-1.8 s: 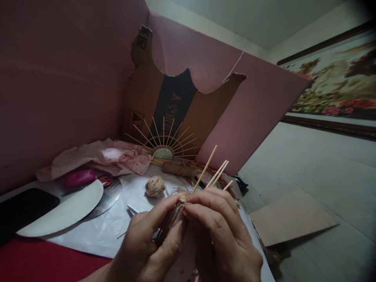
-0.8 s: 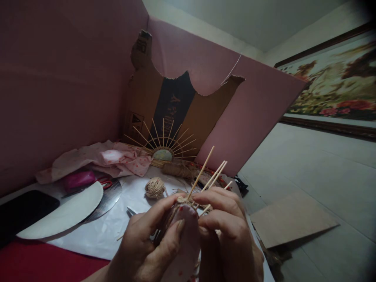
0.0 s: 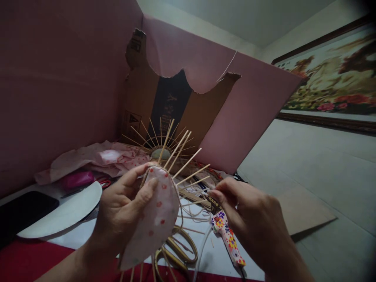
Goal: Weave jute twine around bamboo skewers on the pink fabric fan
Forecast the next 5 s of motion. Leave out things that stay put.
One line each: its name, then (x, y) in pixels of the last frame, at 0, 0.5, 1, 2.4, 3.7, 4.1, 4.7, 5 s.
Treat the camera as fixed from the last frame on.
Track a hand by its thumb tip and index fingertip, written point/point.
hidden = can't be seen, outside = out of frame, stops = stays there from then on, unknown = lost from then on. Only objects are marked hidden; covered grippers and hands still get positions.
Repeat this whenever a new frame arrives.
pink fabric fan with bamboo skewers: (154, 215) (179, 233) (187, 228) (212, 180) (214, 178) stops
jute twine strand: (176, 192) (187, 195) (186, 187) (220, 150) (217, 150) (216, 149) stops
left hand: (159, 179)/(155, 165) (177, 210)/(183, 187) (183, 209)/(193, 181) (216, 165)/(222, 150) (214, 163)/(221, 149) (214, 163)/(223, 148) (213, 162)/(221, 147) (212, 163)/(220, 146)
right hand: (218, 188)/(222, 199) (200, 208)/(189, 194) (205, 198)/(192, 189) (229, 161)/(222, 153) (230, 164)/(220, 153) (229, 164)/(219, 154) (226, 162)/(218, 151) (227, 162)/(218, 151)

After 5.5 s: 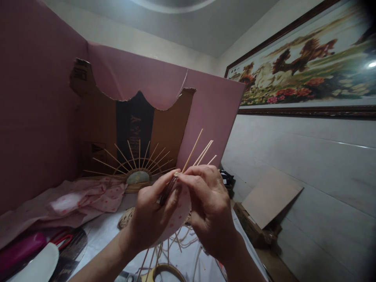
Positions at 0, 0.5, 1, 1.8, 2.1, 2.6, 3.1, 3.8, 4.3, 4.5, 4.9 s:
pink fabric fan with bamboo skewers: (177, 209) (177, 209) (176, 210) (176, 210) (176, 211) (176, 210) (176, 210) (176, 210) (176, 210) (176, 210) (167, 204)
left hand: (178, 190)/(182, 171) (179, 191)/(183, 171) (178, 190)/(181, 171) (178, 190)/(182, 171) (178, 190)/(181, 171) (177, 190)/(180, 171) (178, 190)/(181, 171) (178, 190)/(181, 171) (178, 190)/(181, 171) (177, 190)/(180, 170) (168, 176)/(169, 162)
right hand: (189, 190)/(177, 181) (187, 191)/(178, 180) (186, 190)/(176, 180) (187, 191)/(176, 181) (186, 190)/(176, 180) (186, 191)/(176, 181) (187, 192)/(176, 181) (187, 191)/(176, 180) (186, 190)/(176, 180) (186, 189)/(176, 180) (186, 187)/(179, 164)

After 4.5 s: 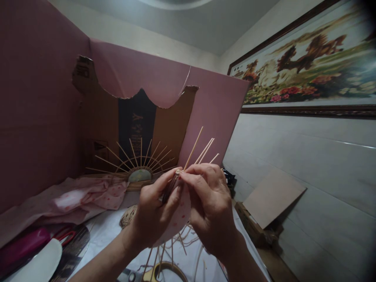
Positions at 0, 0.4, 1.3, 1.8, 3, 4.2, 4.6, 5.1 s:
pink fabric fan with bamboo skewers: (179, 208) (169, 202) (145, 178) (140, 188) (76, 193) (97, 199) (127, 221) (137, 264)
jute twine strand: (179, 172) (182, 167) (165, 177) (167, 200) (171, 176) (154, 245) (167, 246) (168, 224)
left hand: (179, 189)/(183, 169) (171, 174)/(172, 161) (139, 151)/(140, 148) (138, 160)/(138, 153) (59, 171)/(52, 167) (82, 175)/(81, 167) (119, 192)/(120, 177) (129, 221)/(138, 196)
right hand: (189, 187)/(179, 179) (189, 186)/(182, 162) (166, 186)/(158, 185) (177, 208)/(177, 219) (211, 178)/(213, 189) unknown

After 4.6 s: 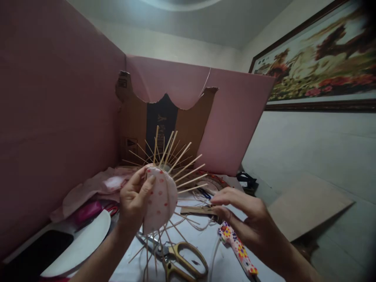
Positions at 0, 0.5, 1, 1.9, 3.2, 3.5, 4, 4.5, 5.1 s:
pink fabric fan with bamboo skewers: (160, 199) (173, 225) (175, 215) (183, 224) (187, 220) (189, 221) (191, 225) (204, 217) (208, 212)
jute twine strand: (191, 222) (191, 207) (186, 203) (182, 199) (184, 194) (196, 194) (199, 194) (209, 186) (224, 195)
left hand: (154, 177)/(153, 166) (165, 196)/(170, 180) (165, 192)/(171, 179) (173, 201)/(181, 196) (179, 205)/(181, 190) (181, 204)/(184, 193) (183, 205)/(186, 186) (197, 200)/(203, 192) (202, 199)/(203, 192)
right hand: (216, 208)/(213, 209) (195, 190)/(185, 183) (174, 204)/(165, 188) (170, 192)/(168, 195) (182, 193)/(189, 198) (197, 195)/(203, 196) (202, 194)/(208, 198) (215, 184)/(217, 186) (240, 198)/(239, 200)

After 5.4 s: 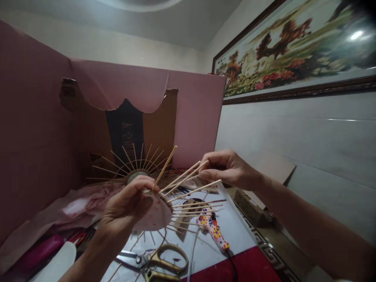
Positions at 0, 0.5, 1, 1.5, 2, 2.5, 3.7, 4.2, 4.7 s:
pink fabric fan with bamboo skewers: (154, 211) (155, 211) (146, 208) (144, 211) (148, 213) (149, 211) (152, 218) stops
jute twine strand: (187, 179) (194, 172) (191, 183) (185, 200) (175, 215) (182, 210) (190, 188) (193, 187) (196, 187)
left hand: (152, 198)/(155, 190) (158, 196)/(159, 192) (148, 187)/(146, 179) (145, 185)/(144, 178) (147, 185)/(146, 179) (147, 186)/(145, 180) (145, 191)/(142, 181) (147, 192)/(144, 182) (150, 193)/(148, 185)
right hand: (200, 174)/(206, 178) (205, 162)/(213, 165) (205, 183)/(211, 187) (203, 203)/(207, 210) (189, 231)/(189, 242) (200, 216)/(193, 222) (204, 184)/(208, 190) (207, 187)/(209, 187) (216, 187)/(215, 187)

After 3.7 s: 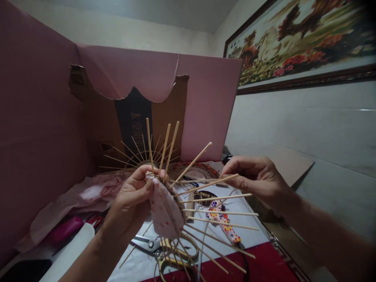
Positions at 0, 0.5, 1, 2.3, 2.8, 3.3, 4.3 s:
jute twine strand: (206, 180) (209, 179) (216, 180) (220, 181) (210, 167) (196, 194) (200, 187)
left hand: (158, 181)/(154, 171) (161, 182)/(157, 172) (164, 184)/(160, 175) (165, 185)/(164, 177) (165, 188)/(164, 181) (164, 183)/(163, 177) (166, 182)/(163, 176)
right hand: (223, 177)/(225, 183) (227, 180)/(228, 179) (243, 180)/(239, 180) (244, 182)/(244, 182) (231, 159)/(233, 160) (202, 210)/(206, 212) (208, 185)/(212, 186)

